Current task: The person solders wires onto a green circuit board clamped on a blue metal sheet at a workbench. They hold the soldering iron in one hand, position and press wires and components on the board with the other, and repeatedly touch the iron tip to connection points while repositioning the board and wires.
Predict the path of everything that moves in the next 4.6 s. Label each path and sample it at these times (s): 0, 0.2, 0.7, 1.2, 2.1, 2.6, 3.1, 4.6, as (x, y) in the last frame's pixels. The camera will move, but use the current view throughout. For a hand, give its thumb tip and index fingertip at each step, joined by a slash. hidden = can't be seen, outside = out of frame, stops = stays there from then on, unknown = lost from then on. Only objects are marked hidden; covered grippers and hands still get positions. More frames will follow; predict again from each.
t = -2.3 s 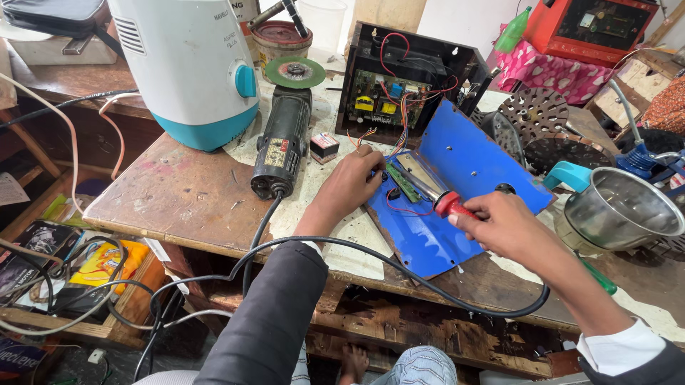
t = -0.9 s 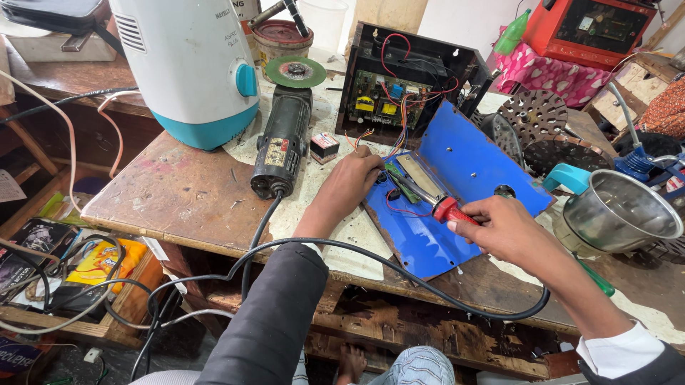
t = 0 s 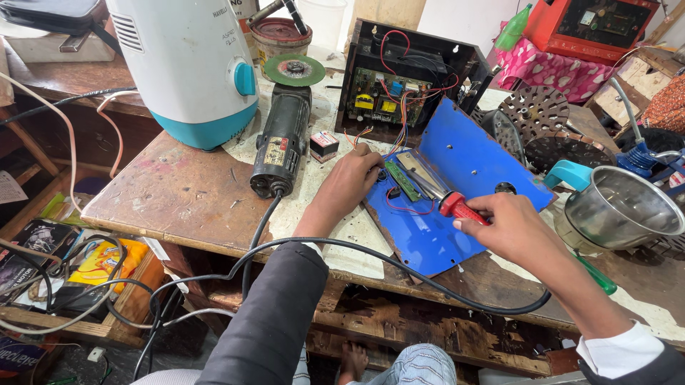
right hand: (459, 226)/(467, 210) (463, 218)/(475, 213) (455, 222)/(463, 210) (459, 227)/(463, 212) (455, 226)/(461, 217) (462, 220)/(466, 217) (457, 225)/(464, 225) (455, 225)/(461, 217)

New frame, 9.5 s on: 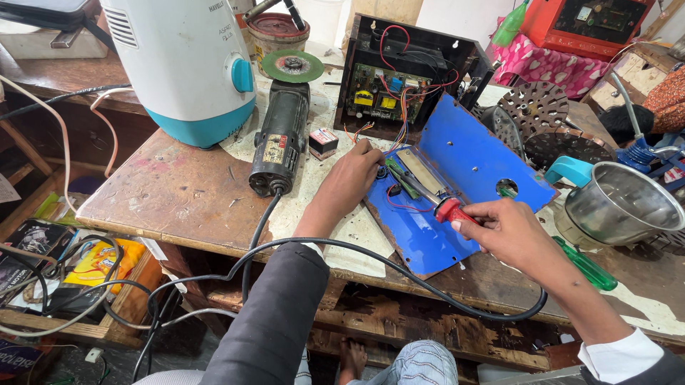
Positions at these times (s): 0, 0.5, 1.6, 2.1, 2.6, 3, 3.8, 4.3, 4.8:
red-handled soldering iron: (447, 210) (447, 209) (430, 111) (411, 119) stops
right hand: (454, 224)/(458, 217) (453, 223)/(457, 218) (440, 122)/(442, 113) (421, 126)/(422, 115) stops

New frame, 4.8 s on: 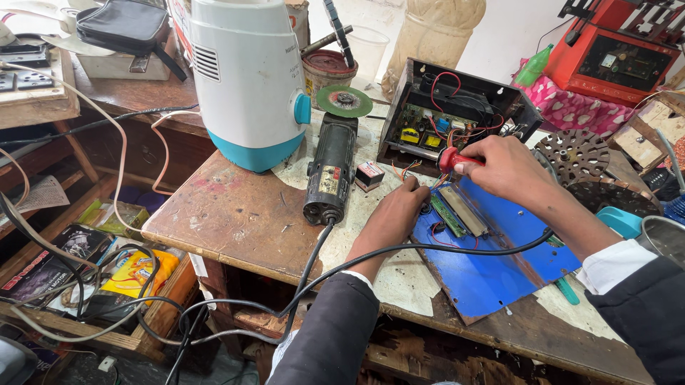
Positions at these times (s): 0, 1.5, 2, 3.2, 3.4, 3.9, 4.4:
red-handled soldering iron: (449, 160) (449, 159) (450, 160) (448, 163) (447, 163) (466, 154) (508, 190)
right hand: (459, 169)/(462, 158) (459, 167)/(462, 156) (460, 168)/(464, 157) (458, 170)/(462, 160) (458, 171)/(461, 159) (476, 164)/(477, 159) (517, 202)/(518, 201)

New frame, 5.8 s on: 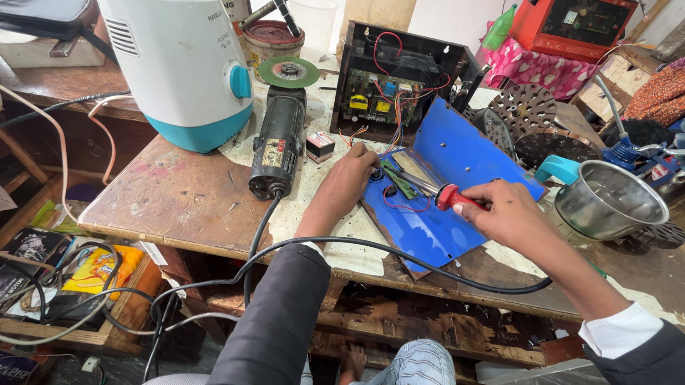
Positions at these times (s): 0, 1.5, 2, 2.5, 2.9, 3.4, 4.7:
red-handled soldering iron: (447, 197) (448, 190) (454, 182) (459, 178) (458, 180) (455, 183) (447, 197)
right hand: (459, 209)/(461, 201) (459, 200)/(458, 189) (464, 192)/(466, 181) (469, 189)/(472, 182) (467, 192)/(469, 184) (465, 194)/(465, 191) (458, 210)/(460, 201)

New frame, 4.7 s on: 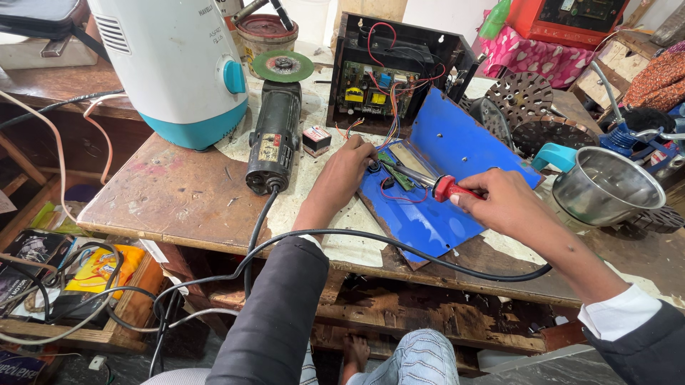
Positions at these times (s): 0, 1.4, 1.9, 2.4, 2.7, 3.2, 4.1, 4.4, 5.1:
red-handled soldering iron: (445, 188) (451, 171) (445, 156) (455, 125) (445, 135) (441, 137) (439, 138) stops
right hand: (455, 200)/(457, 192) (461, 183)/(447, 185) (451, 170)/(438, 167) (456, 141)/(442, 136) (448, 149)/(432, 146) (446, 150)/(428, 148) (442, 152)/(426, 150) stops

